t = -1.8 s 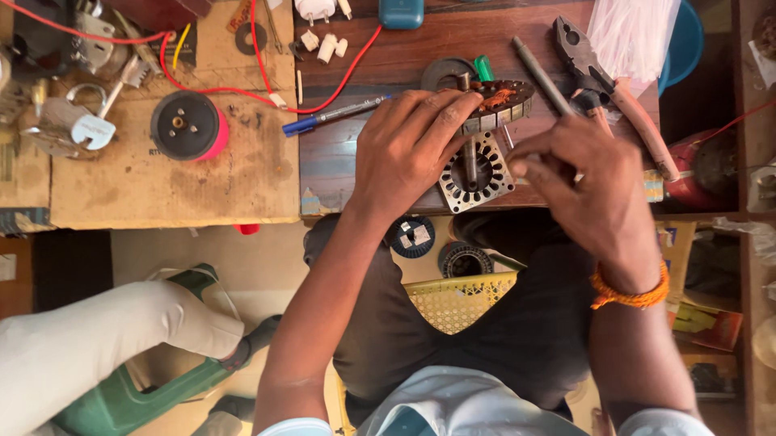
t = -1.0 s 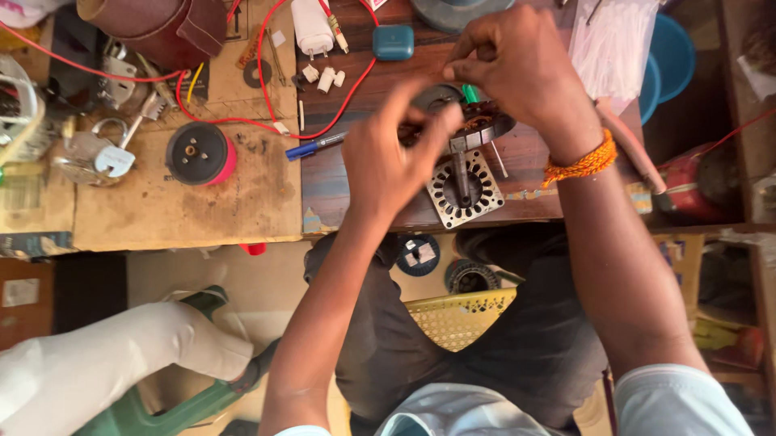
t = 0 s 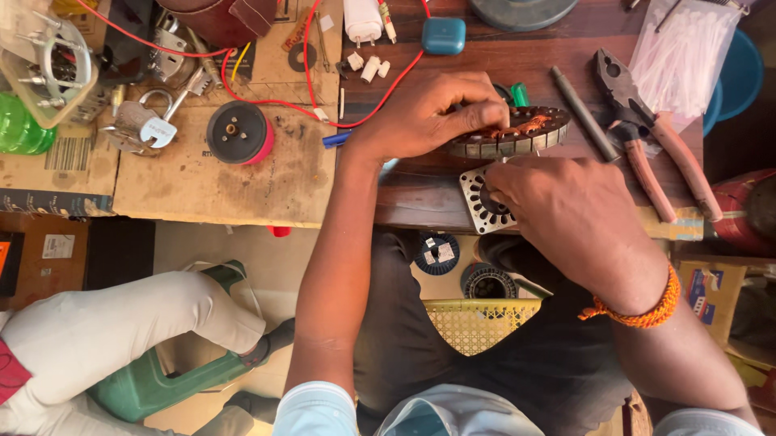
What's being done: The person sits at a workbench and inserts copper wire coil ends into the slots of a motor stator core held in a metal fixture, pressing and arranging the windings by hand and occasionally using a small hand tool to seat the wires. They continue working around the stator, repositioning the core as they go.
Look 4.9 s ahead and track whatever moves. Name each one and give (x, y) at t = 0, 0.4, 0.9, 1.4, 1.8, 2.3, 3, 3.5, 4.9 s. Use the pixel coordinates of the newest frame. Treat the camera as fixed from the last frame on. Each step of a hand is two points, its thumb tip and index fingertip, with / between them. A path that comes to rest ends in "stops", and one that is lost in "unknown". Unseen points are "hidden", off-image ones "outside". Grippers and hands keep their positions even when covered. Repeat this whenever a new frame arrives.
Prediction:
round stator core with copper windings: (507, 131) (517, 134) (524, 132) (524, 132) (511, 143) (520, 132) stops
left hand: (503, 124)/(499, 124) (522, 182)/(501, 119) (511, 162)/(517, 117) (527, 162)/(515, 115) (520, 119)/(531, 104) (524, 162)/(514, 123) (513, 156)/(516, 115) (512, 161)/(511, 120) (530, 108)/(505, 74)
right hand: (500, 194)/(504, 191) (525, 200)/(530, 197) (574, 151)/(575, 147) (541, 65)/(545, 58) (519, 119)/(538, 103) (509, 195)/(514, 187) (563, 123)/(569, 122) (556, 113)/(562, 108) (521, 53)/(531, 47)

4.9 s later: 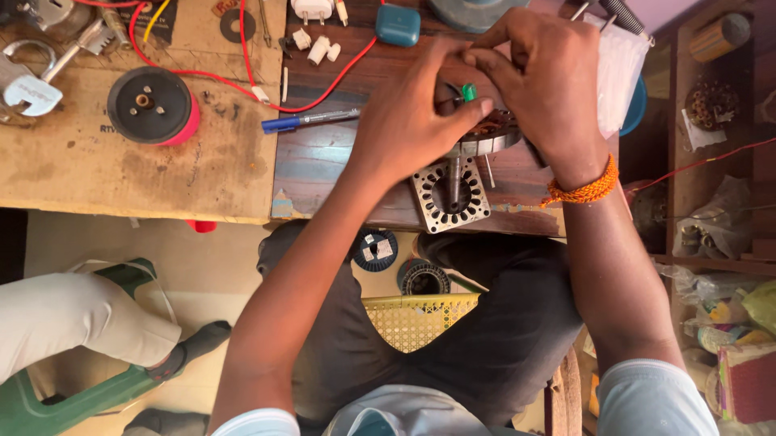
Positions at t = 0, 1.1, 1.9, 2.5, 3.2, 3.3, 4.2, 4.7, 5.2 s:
left hand: (482, 109)/(458, 72) (468, 164)/(468, 118) (462, 162)/(469, 113) (484, 145)/(452, 97) (458, 125)/(465, 122) (470, 119)/(470, 119) (471, 159)/(476, 108) (476, 165)/(473, 114) (476, 119)/(485, 111)
right hand: (476, 53)/(486, 48) (529, 187)/(524, 180) (516, 110)/(518, 109) (486, 61)/(492, 54) (474, 176)/(482, 163) (468, 190)/(474, 181) (513, 132)/(518, 128) (523, 75)/(521, 71) (493, 113)/(509, 103)

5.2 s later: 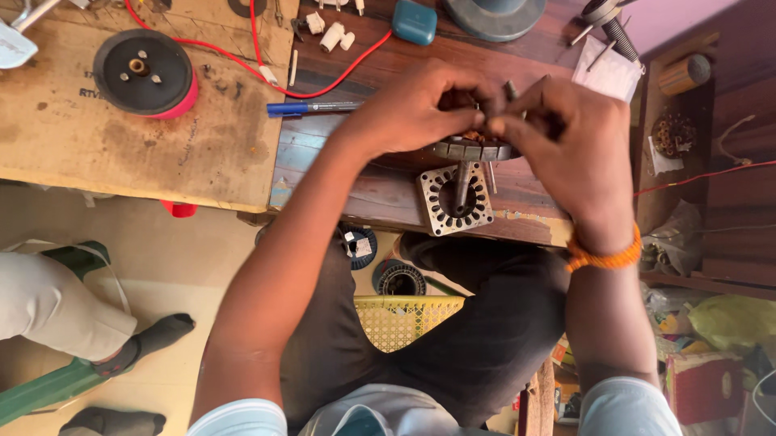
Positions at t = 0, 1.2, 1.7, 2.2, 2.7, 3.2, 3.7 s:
round stator core with copper windings: (472, 143) (486, 136) stops
left hand: (481, 124)/(490, 117) (475, 165)/(479, 111) (478, 163)/(473, 111) (484, 172)/(475, 120) (479, 166)/(480, 118) (483, 161)/(484, 118) (486, 161)/(485, 114)
right hand: (499, 119)/(516, 111) (545, 147)/(544, 151) (538, 107)/(541, 109) (522, 150)/(528, 149) (522, 155)/(530, 154) (560, 153)/(559, 150) (538, 146)/(540, 145)

